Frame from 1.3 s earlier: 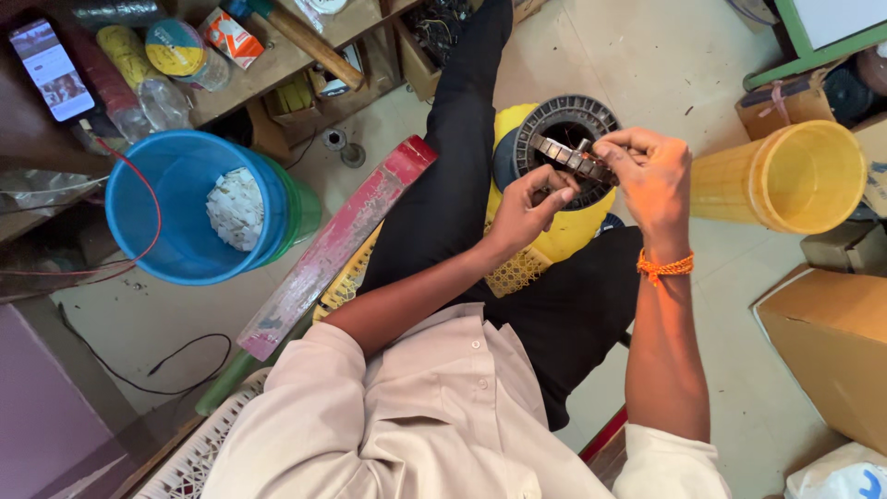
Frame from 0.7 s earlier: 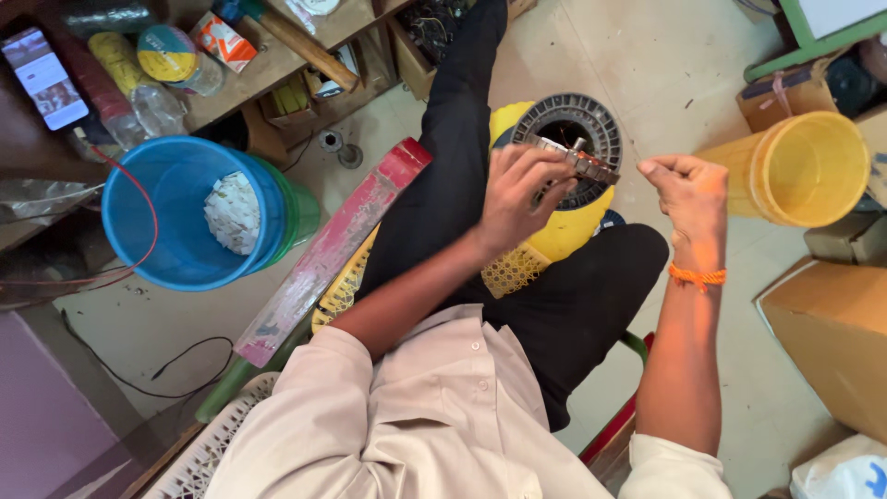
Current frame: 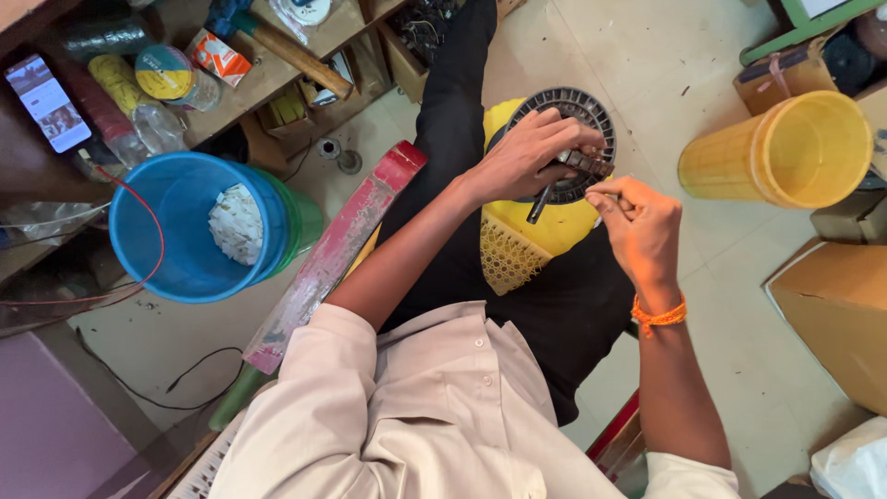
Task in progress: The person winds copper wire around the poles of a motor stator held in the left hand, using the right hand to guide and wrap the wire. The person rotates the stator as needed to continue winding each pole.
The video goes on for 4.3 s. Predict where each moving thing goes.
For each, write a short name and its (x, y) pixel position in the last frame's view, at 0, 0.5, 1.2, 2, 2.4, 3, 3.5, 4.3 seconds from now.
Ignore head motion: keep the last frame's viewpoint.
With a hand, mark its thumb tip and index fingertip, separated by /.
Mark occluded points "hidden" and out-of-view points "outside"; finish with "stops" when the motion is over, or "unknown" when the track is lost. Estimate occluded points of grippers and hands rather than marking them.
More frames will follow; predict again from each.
metal motor stator with shaft: (578, 161) (576, 160) (547, 149) (587, 157) (583, 153) (596, 156) (581, 156) (572, 158)
thin copper wire: (592, 194) (572, 199) (572, 143) (623, 152) (606, 161) (580, 176) (580, 187) (581, 208)
left hand: (570, 178)/(600, 143) (552, 180)/(583, 179) (554, 175)/(550, 176) (593, 178)/(622, 126) (593, 174)/(619, 124) (594, 150)/(653, 121) (583, 165)/(639, 138) (547, 199)/(545, 192)
right hand: (594, 195)/(599, 193) (571, 206)/(576, 205) (582, 138)/(589, 140) (631, 154)/(630, 154) (612, 165)/(614, 161) (587, 180)/(586, 184) (572, 187)/(570, 189) (585, 214)/(588, 207)

